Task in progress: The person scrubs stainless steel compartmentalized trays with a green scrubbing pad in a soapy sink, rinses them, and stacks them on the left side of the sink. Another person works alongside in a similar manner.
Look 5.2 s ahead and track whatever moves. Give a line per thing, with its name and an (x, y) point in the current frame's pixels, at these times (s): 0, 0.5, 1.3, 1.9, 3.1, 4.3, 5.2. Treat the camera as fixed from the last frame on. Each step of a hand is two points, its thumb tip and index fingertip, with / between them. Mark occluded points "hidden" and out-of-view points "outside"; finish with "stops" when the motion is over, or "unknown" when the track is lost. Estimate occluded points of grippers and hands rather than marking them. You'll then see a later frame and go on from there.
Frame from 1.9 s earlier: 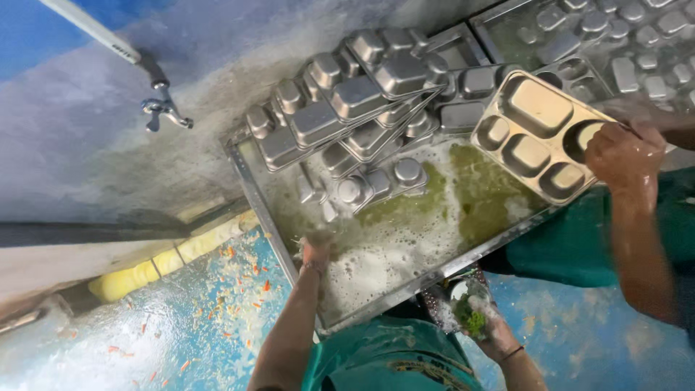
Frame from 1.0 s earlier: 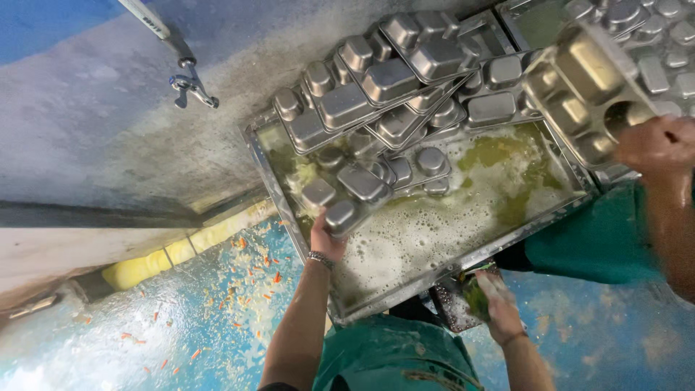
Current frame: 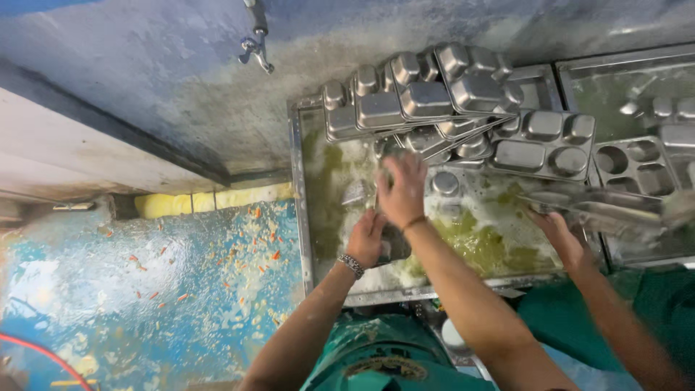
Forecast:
green scrubbing pad: (419, 260) (399, 217) (386, 245) (369, 251) (375, 228) (385, 186) (389, 266)
steel compartment tray: (389, 212) (390, 193) (378, 183) (368, 159) (372, 239) (370, 248) (335, 179)
left hand: (381, 216)/(378, 206) (366, 204)/(368, 196) (351, 207)/(359, 187) (350, 193)/(350, 186) (357, 257)/(359, 214) (339, 237)/(346, 218) (314, 200)/(302, 168)
right hand: (381, 173)/(387, 163) (383, 216)/(383, 211) (378, 235)/(386, 225) (391, 224)/(372, 221) (385, 212)/(380, 205) (388, 196)/(388, 177) (396, 248)/(387, 245)

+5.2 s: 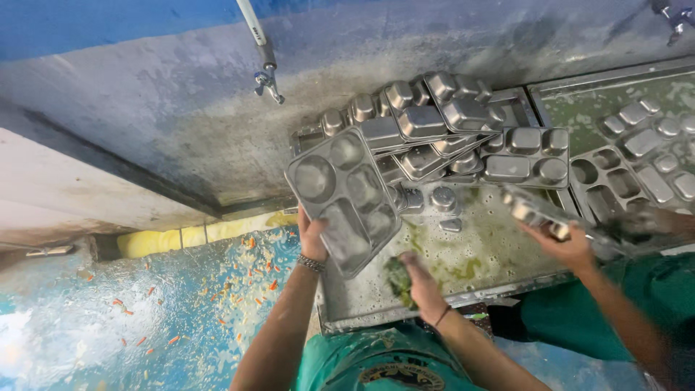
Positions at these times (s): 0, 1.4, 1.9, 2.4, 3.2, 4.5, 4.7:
green scrubbing pad: (400, 282) (394, 274) (366, 297) (395, 227) (427, 320) outside outside
steel compartment tray: (342, 201) (361, 231) (373, 243) (379, 267) (359, 273) (440, 171) (598, 108)
left hand: (323, 223)/(309, 192) (332, 239)/(322, 209) (348, 234)/(340, 215) (351, 265)/(345, 228) (348, 271)/(336, 262) (481, 166)/(432, 134) (572, 133)/(556, 104)
right hand: (406, 263)/(395, 261) (391, 258)/(393, 247) (358, 268)/(361, 266) (398, 218)/(399, 218) (431, 311)/(431, 309) (464, 374)/(461, 373) outside/(468, 374)

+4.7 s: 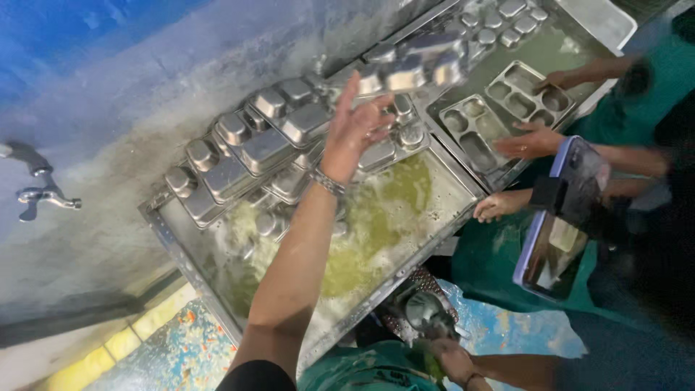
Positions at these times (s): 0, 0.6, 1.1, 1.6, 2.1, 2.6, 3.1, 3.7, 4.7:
green scrubbing pad: (431, 361) (436, 370) (417, 380) (409, 343) (405, 323) (414, 326) (410, 329) (415, 344) (413, 280)
steel compartment tray: (407, 65) (442, 69) hidden hidden hidden hidden hidden hidden hidden
steel compartment tray: hidden (273, 237) (262, 251) (260, 250) (291, 248) (291, 279) (288, 293) (295, 278) (287, 266)
left hand: (366, 119)/(352, 88) (243, 246)/(256, 256) (227, 272)/(245, 271) (243, 271)/(248, 272) (270, 266)/(261, 260) (275, 308)/(276, 302) (297, 325)/(300, 309) (318, 327)/(315, 295) (297, 333)/(298, 324)
right hand: (432, 358)/(422, 343) (430, 358)/(424, 339) (415, 356)/(410, 356) (409, 325)/(404, 331) (404, 308)/(397, 306) (413, 308)/(412, 305) (417, 316)/(409, 314) (421, 332)/(414, 323) (427, 289)/(417, 261)

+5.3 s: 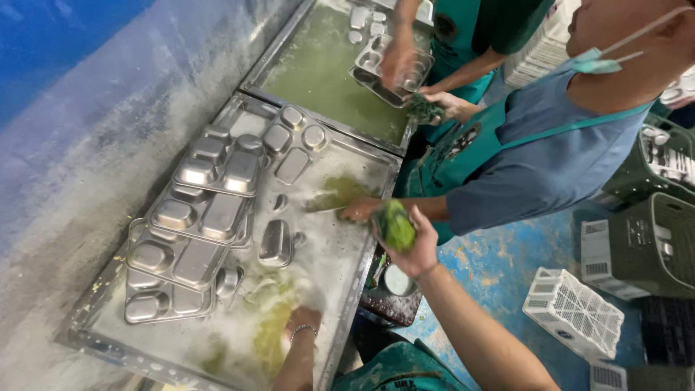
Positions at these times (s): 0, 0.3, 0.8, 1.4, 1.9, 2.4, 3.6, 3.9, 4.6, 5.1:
green scrubbing pad: (395, 225) (390, 190) (387, 199) (362, 229) (299, 268) (292, 296) (312, 244) (318, 253) (332, 271) (341, 284)
left hand: (313, 312)/(308, 316) (305, 317)/(305, 314) (324, 351)/(309, 337) (314, 311)/(306, 299) (288, 270)/(298, 255) (290, 282)/(295, 273) (298, 272)/(298, 251) (253, 276)/(280, 255) (546, 272)/(574, 201) (285, 298)/(272, 290)
right hand: (414, 207)/(387, 205) (416, 180)/(385, 173) (408, 181)/(374, 179) (370, 203)/(348, 206) (308, 276)/(296, 254) (336, 237)/(318, 240) (302, 246)/(298, 238) (285, 272)/(285, 259) (292, 281)/(287, 279) (330, 260)/(325, 271)

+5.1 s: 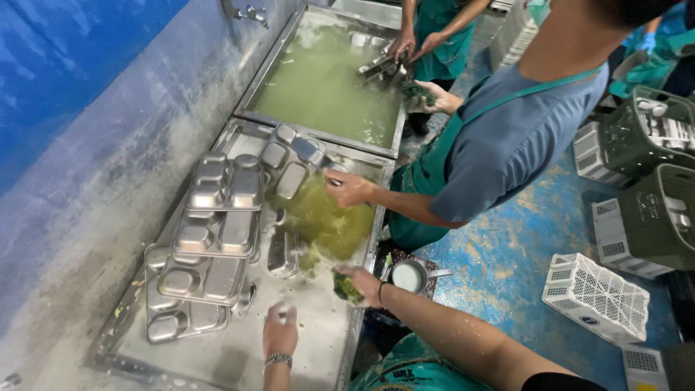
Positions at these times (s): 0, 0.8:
green scrubbing pad: (347, 287) (417, 276)
right hand: (334, 265)/(331, 276) (408, 256)/(401, 263)

